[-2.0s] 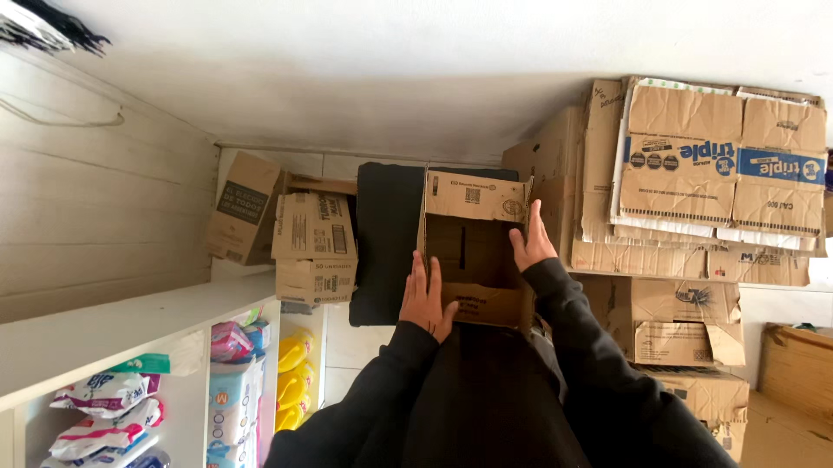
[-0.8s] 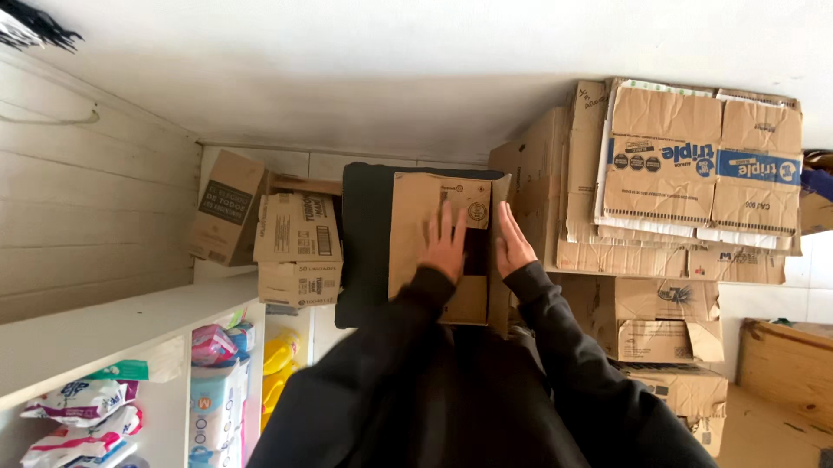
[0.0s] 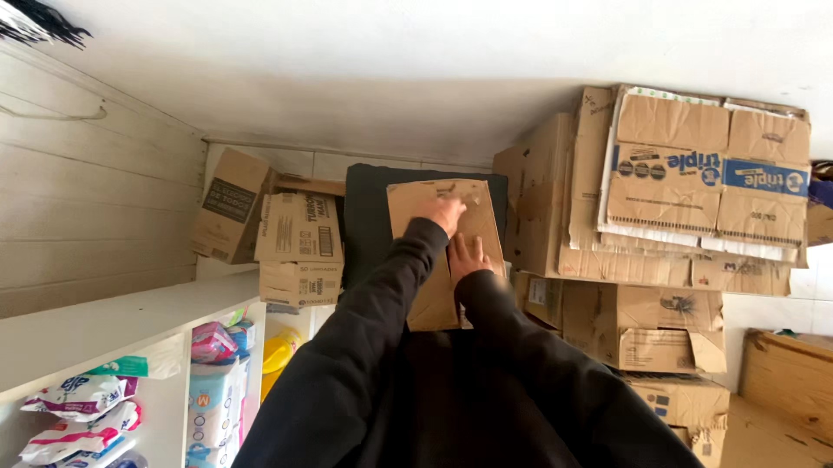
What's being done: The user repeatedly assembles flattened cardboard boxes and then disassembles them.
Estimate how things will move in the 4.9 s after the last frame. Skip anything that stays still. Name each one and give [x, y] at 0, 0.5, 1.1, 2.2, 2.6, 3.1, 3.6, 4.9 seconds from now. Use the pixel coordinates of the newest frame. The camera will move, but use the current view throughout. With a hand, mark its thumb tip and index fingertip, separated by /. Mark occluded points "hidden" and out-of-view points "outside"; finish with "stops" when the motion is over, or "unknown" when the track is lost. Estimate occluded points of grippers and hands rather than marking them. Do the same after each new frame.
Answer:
plain brown cardboard box with round stamp: [446, 252] [443, 254] [435, 250] [450, 260] [459, 292] [639, 350] [727, 350] [716, 352]
left hand: [463, 203]/[457, 212] [432, 291]/[428, 256] [430, 266]/[430, 245] [430, 228]/[408, 179] [426, 252]/[391, 244] [581, 320]/[548, 292] [692, 359]/[640, 319] [620, 227]/[637, 187]
right hand: [460, 273]/[451, 238] [440, 294]/[430, 262] [430, 322]/[441, 311] [472, 305]/[481, 318] [514, 316]/[523, 328] [719, 405]/[731, 400] [792, 370]/[804, 362] [690, 331]/[717, 311]

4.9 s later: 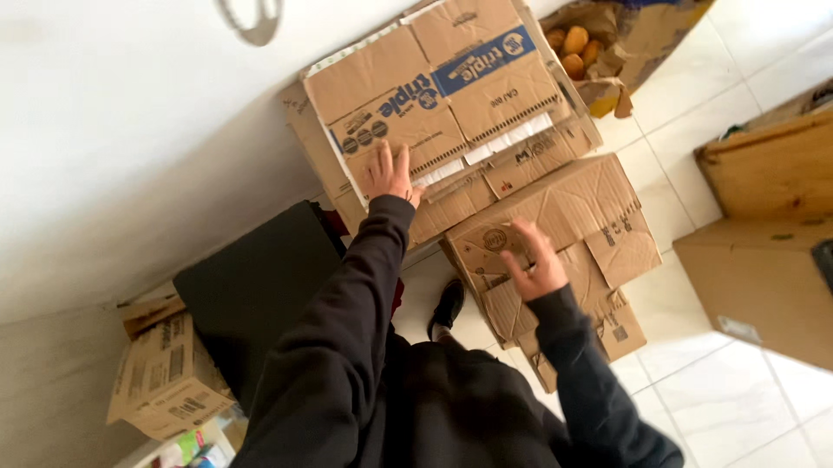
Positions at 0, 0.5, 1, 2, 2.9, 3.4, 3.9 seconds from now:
brown box with blue 'triple' logo: [432, 94] [432, 92] [337, 212] [249, 350] [269, 336] [290, 317] [292, 325]
left hand: [421, 186]/[404, 146] [403, 179]/[402, 150] [266, 303]/[267, 282] [232, 375]/[231, 357] [277, 335]/[258, 318] [294, 280]/[283, 260] [293, 303]/[290, 294]
right hand: [502, 255]/[513, 221] [505, 263]/[514, 237] [405, 279]/[453, 234] [279, 412]/[194, 358] [298, 322]/[301, 269] [321, 314]/[295, 288] [319, 334]/[305, 308]

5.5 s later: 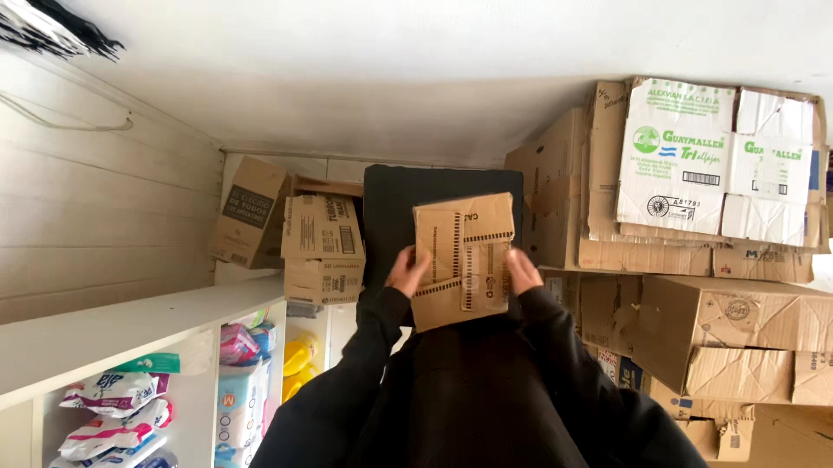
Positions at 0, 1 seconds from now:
brown box with blue 'triple' logo: [463, 260] [459, 236]
left hand: [438, 255]/[418, 245] [463, 273]/[414, 250]
right hand: [501, 252]/[506, 249] [457, 254]/[500, 228]

